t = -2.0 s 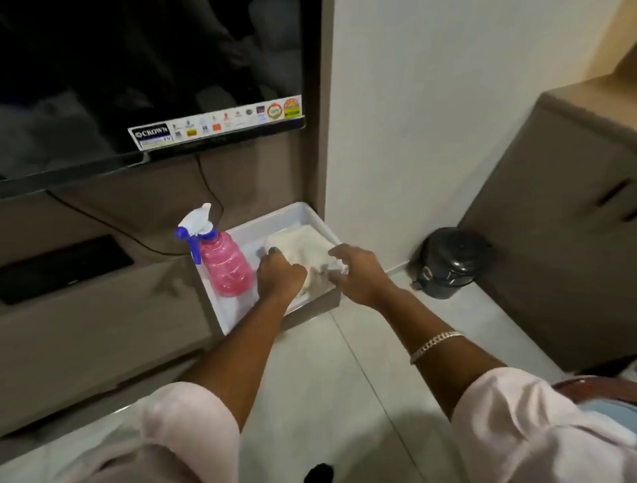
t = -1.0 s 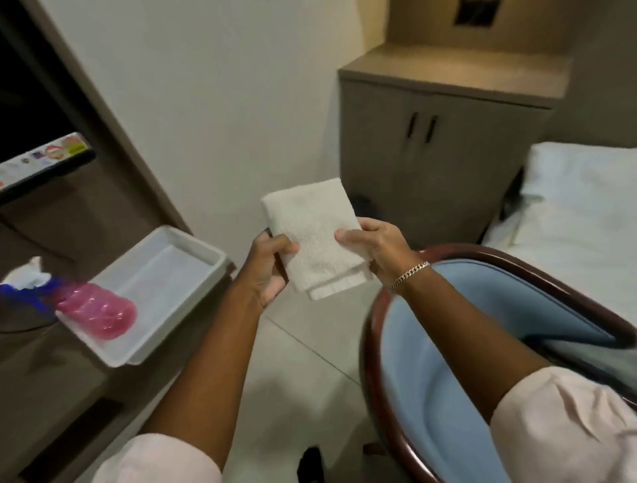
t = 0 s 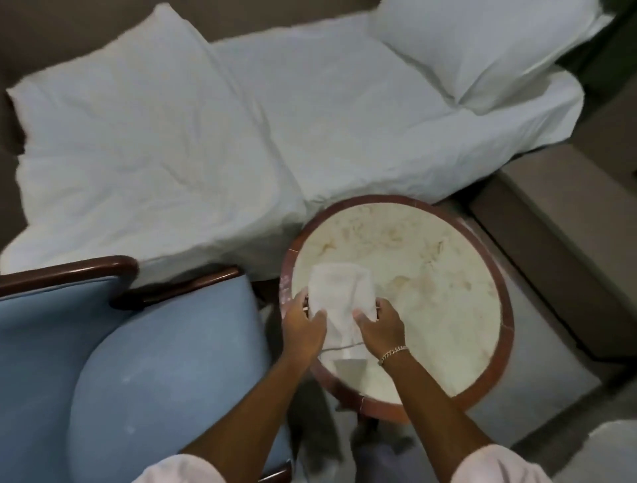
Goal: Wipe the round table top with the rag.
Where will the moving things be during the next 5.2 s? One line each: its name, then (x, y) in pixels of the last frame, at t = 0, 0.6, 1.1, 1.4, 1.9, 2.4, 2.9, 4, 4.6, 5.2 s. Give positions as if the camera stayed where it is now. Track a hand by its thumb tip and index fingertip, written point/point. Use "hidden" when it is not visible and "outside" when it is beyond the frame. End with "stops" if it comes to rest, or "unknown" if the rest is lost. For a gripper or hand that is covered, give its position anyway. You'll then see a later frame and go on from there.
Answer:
white folded rag: (341, 307) (389, 248) (379, 221) (334, 226) (324, 230) (454, 267) (465, 360) (295, 327) (293, 294) (298, 251)
left hand: (324, 309)/(313, 288) (361, 321)/(337, 260) (358, 320)/(336, 260) (358, 320)/(334, 260) (358, 322)/(333, 260) (361, 321)/(336, 258) (358, 322)/(337, 259) (326, 326)/(307, 304) (322, 290)/(305, 272) (319, 252)/(310, 230)
right hand: (355, 311)/(364, 306) (381, 240)/(402, 229) (366, 224)/(378, 204) (319, 236)/(321, 212) (309, 242)/(307, 217) (438, 262)/(459, 247) (444, 353)/(466, 332) (367, 335)/(351, 278) stops

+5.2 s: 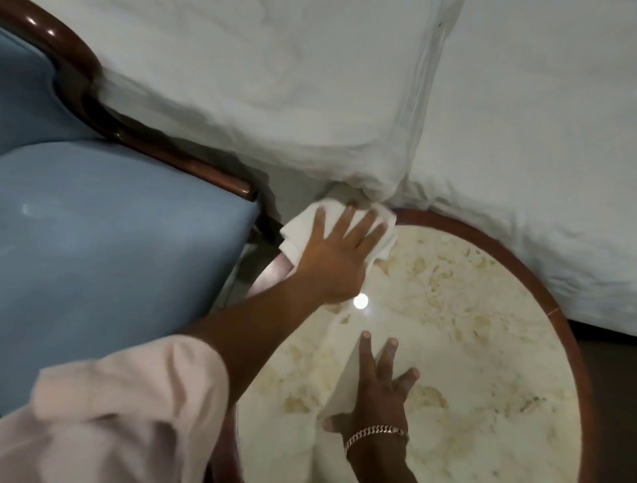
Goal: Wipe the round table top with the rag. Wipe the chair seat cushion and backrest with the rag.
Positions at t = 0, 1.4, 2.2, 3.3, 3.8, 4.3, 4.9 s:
white folded rag: (336, 234) (73, 281) outside outside outside outside outside
left hand: (362, 260)/(377, 221) outside outside outside outside outside outside
right hand: (324, 414)/(374, 329) (33, 298)/(59, 247) outside outside outside outside outside

